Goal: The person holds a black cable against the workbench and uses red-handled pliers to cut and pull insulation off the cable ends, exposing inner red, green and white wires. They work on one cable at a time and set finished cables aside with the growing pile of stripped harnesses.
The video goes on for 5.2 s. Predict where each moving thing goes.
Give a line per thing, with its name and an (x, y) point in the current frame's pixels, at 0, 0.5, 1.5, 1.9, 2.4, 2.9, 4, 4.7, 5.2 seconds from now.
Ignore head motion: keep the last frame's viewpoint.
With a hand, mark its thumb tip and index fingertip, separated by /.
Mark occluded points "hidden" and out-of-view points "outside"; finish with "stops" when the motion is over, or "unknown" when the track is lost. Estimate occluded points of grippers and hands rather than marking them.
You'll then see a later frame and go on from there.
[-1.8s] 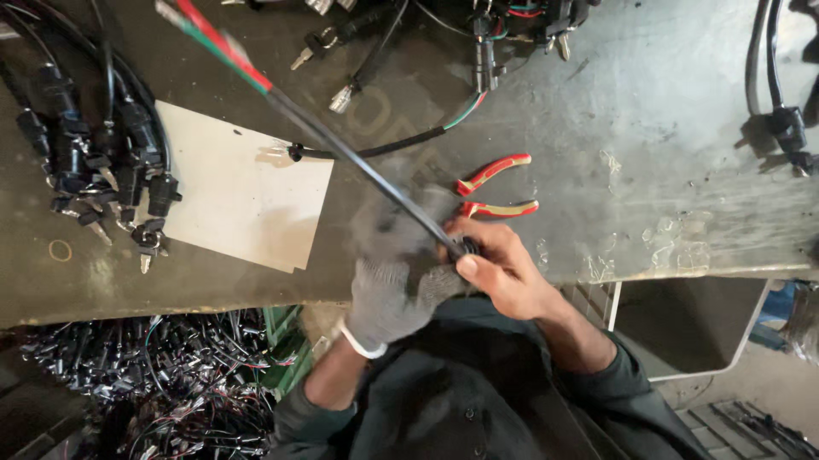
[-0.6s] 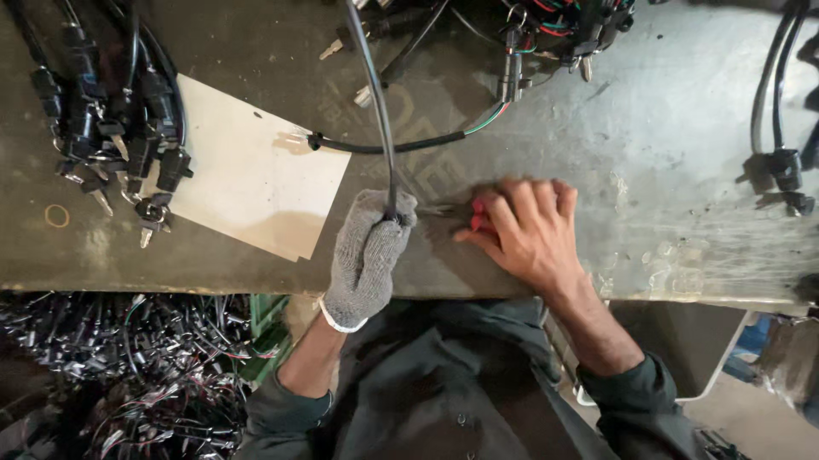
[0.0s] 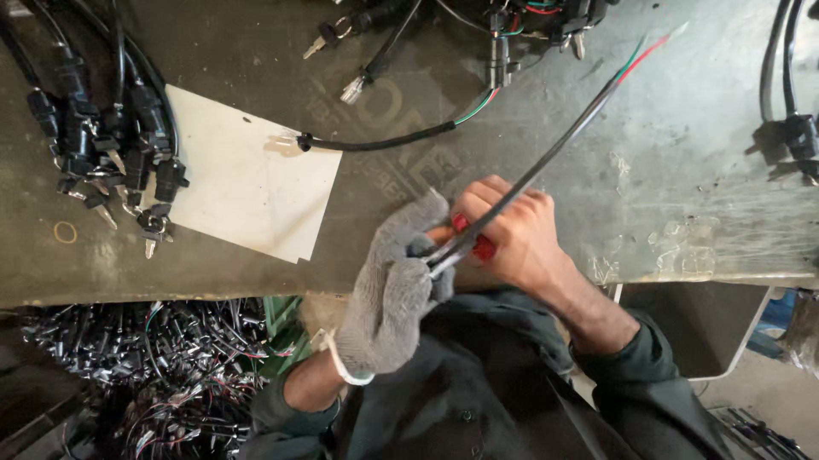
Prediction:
black cable with key switch: (518, 189) (454, 159) (527, 245) (486, 189) hidden hidden hidden hidden hidden
black cable with key switch: (433, 130) (433, 130) (433, 130) (433, 130) (410, 119) (623, 193) (599, 342) (394, 241) (357, 239)
red-handled pliers: (468, 240) (458, 243) (464, 255) (461, 237) (488, 195) stops
left hand: (422, 269)/(426, 215) (447, 281)/(418, 217) (446, 322)/(458, 246) (430, 272)/(412, 205) (314, 200)/(248, 162) (484, 255)/(491, 222) (549, 355)/(558, 338) (429, 242)/(423, 220) (452, 264)/(436, 212)
right hand: (432, 236)/(463, 216) (453, 251)/(459, 222) (433, 259)/(459, 242) (439, 239)/(457, 208) (427, 128)/(428, 110) (621, 208)/(569, 217) outside/(722, 335) (452, 242)/(455, 204) (469, 248)/(457, 217)

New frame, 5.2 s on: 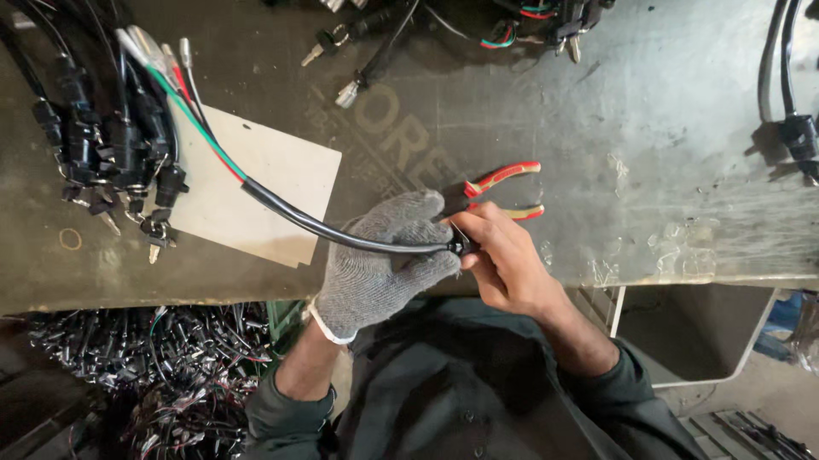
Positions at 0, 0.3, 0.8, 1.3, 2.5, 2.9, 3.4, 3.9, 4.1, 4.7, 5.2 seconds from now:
black cable with key switch: (352, 240) (352, 205) (406, 167) (381, 180) (459, 170) (500, 189) (497, 205) (480, 178) (489, 177) (488, 178) (507, 222)
red-handled pliers: (484, 197) (484, 197) (484, 197) (484, 197) (521, 191) (469, 236) (465, 243) (466, 249) (472, 250) (466, 246) (479, 259)
left hand: (447, 265)/(430, 213) (441, 240)/(413, 196) (437, 255)/(403, 201) (453, 262)/(459, 217) (429, 241)/(442, 223) (414, 268)/(423, 221) (414, 271)/(420, 210) (447, 281)/(416, 219) (445, 274)/(414, 223) (447, 281)/(420, 212) (451, 309)/(449, 236)
right hand: (465, 249)/(452, 218) (461, 241)/(459, 208) (455, 236)/(443, 216) (457, 252)/(446, 244) (481, 226)/(496, 188) (463, 223)/(452, 195) (447, 240)/(470, 225) (455, 250)/(456, 223) (471, 251)/(480, 234) (444, 256)/(465, 239) (446, 257)/(467, 239)

